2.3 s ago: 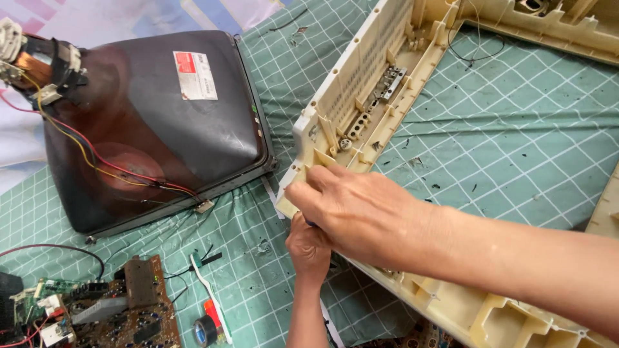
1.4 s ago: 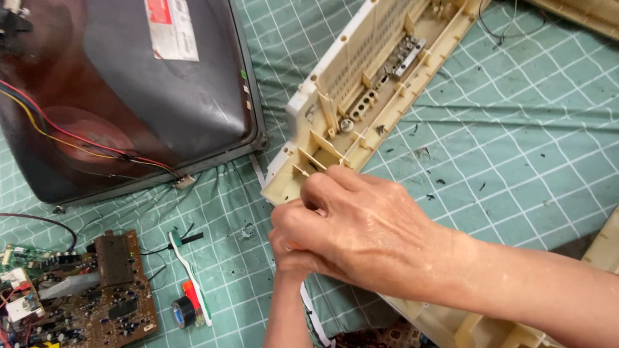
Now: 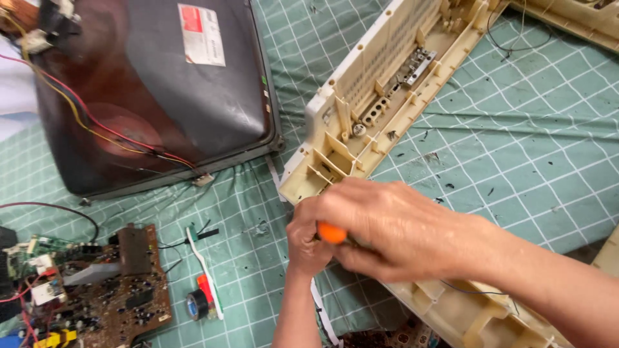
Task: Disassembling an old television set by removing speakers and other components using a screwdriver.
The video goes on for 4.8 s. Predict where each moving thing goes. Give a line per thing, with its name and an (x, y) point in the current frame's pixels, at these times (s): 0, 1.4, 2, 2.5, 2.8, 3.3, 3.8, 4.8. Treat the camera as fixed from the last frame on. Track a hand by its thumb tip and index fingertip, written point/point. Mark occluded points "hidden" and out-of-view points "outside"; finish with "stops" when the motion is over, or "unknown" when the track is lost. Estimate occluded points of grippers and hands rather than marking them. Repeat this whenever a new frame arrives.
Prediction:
blue and orange screwdriver: (332, 233) hidden (313, 237) (315, 230) (319, 237) (321, 254) (332, 243) (332, 251)
left hand: (328, 220)/(330, 229) (340, 221)/(339, 252) (338, 223)/(335, 248) (331, 218)/(329, 240) (332, 219)/(330, 242) (332, 216)/(327, 249) (332, 222)/(330, 227) (335, 222)/(325, 241)
right hand: (340, 241)/(304, 229) (316, 236)/(303, 213) (317, 234)/(323, 225) (312, 252)/(317, 225) (323, 263)/(311, 236) (329, 256)/(324, 241) (339, 244)/(321, 248) (331, 256)/(304, 239)

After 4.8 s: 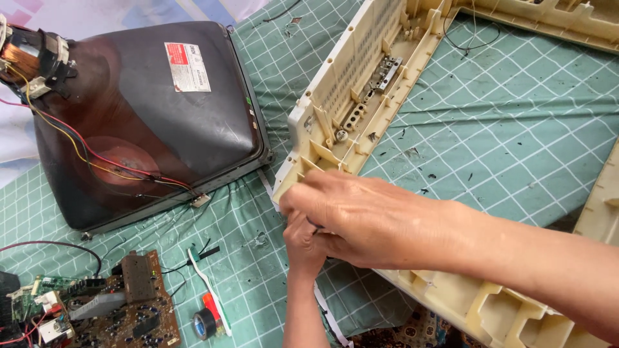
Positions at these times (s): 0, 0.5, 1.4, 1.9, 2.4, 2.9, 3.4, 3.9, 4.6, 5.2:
blue and orange screwdriver: (321, 230) (317, 223) (320, 220) (321, 218) hidden hidden hidden hidden (354, 203) (351, 192)
left hand: (327, 215)/(319, 235) (326, 215)/(323, 230) (321, 221)/(317, 234) (322, 216)/(322, 231) (327, 218)/(327, 219) (327, 216)/(322, 231) (323, 216)/(324, 227) (323, 212)/(325, 225) (311, 211)/(320, 206) outside
right hand: (320, 235)/(294, 222) (324, 234)/(287, 213) (333, 227)/(287, 209) (330, 218)/(298, 198) (325, 217)/(308, 194) (334, 226)/(308, 206) (333, 219)/(298, 194) (321, 222)/(310, 200) (352, 223)/(343, 192) (344, 210)/(336, 179)

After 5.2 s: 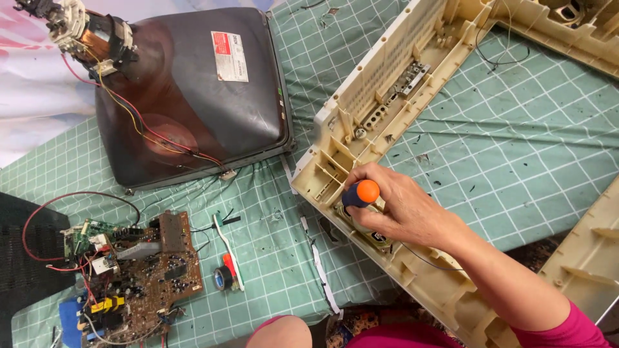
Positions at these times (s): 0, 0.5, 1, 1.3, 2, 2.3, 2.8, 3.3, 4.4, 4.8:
blue and orange screwdriver: (359, 195) (359, 195) (361, 207) (373, 194) (459, 205) (493, 217) (510, 214) (503, 212) (497, 207) (503, 203)
left hand: (318, 318)/(330, 328) (355, 272)/(363, 301) (332, 221)/(329, 209) (329, 213)/(327, 202) (330, 201)/(334, 207) (330, 198)/(332, 203) (331, 202)/(331, 205) (328, 198)/(332, 205) (371, 189)/(371, 203) (407, 189)/(413, 187)
right hand: (351, 209)/(348, 183) (352, 211)/(349, 184) (349, 222)/(351, 191) (359, 208)/(364, 180) (444, 223)/(452, 188) (478, 237)/(489, 199) (496, 227)/(514, 197) (486, 223)/(505, 195) (482, 214)/(496, 192) (491, 210)/(508, 186)

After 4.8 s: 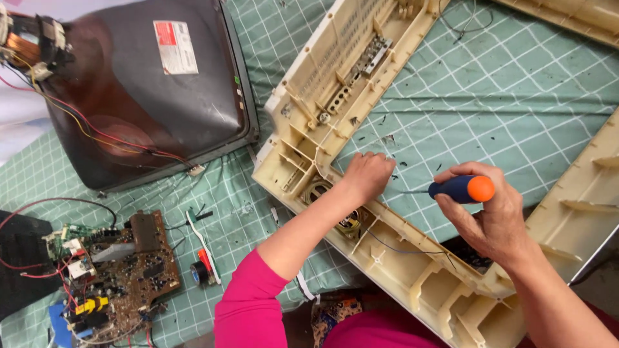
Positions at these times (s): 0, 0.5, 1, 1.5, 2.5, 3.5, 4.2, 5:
blue and orange screwdriver: (453, 189) (463, 233) (380, 231) (371, 231) (471, 235) (518, 215) (507, 211) (552, 214)
oval metal speaker: (339, 214) (339, 214) (339, 214) (339, 214) (340, 210) (324, 184) (352, 215) (453, 188)
left hand: (375, 175)/(381, 173) (340, 213)/(337, 205) (335, 216)/(328, 218) (334, 215)/(329, 217) (333, 225)/(332, 191) (317, 201)/(310, 165) (347, 226)/(346, 194) (441, 184)/(455, 160)
right hand: (441, 196)/(456, 171) (460, 249)/(463, 211) (373, 248)/(374, 218) (362, 249)/(362, 217) (471, 255)/(481, 216) (515, 220)/(546, 201) (503, 212)/(528, 194) (541, 216)/(586, 205)

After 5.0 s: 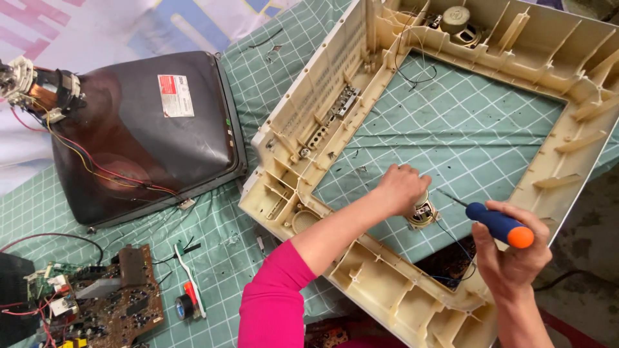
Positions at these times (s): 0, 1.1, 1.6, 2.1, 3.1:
blue and orange screwdriver: (488, 219) (475, 222) (471, 226) (469, 228) (464, 230)
oval metal speaker: (418, 208) (412, 197) stops
left hand: (410, 206)/(420, 185) (287, 224)/(292, 217) (290, 220)/(294, 220) (286, 222)/(289, 223) (292, 216)/(288, 220)
right hand: (480, 222)/(511, 210) (465, 226)/(490, 213) (460, 229)/(483, 217) (458, 230)/(478, 219) (451, 233)/(471, 219)

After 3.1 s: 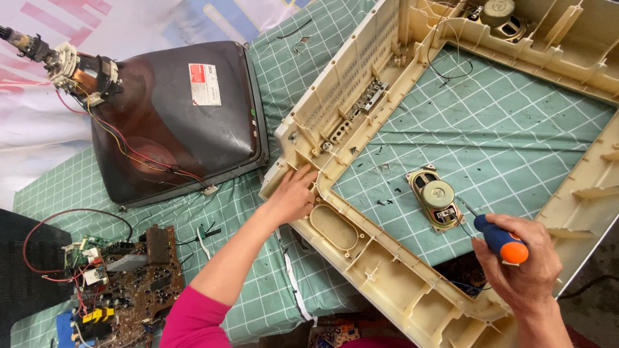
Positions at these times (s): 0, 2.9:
blue and orange screwdriver: (493, 235) (505, 216)
left hand: (312, 208)/(307, 211) (300, 319)/(306, 327)
right hand: (478, 237)/(501, 224) (481, 215)/(500, 194)

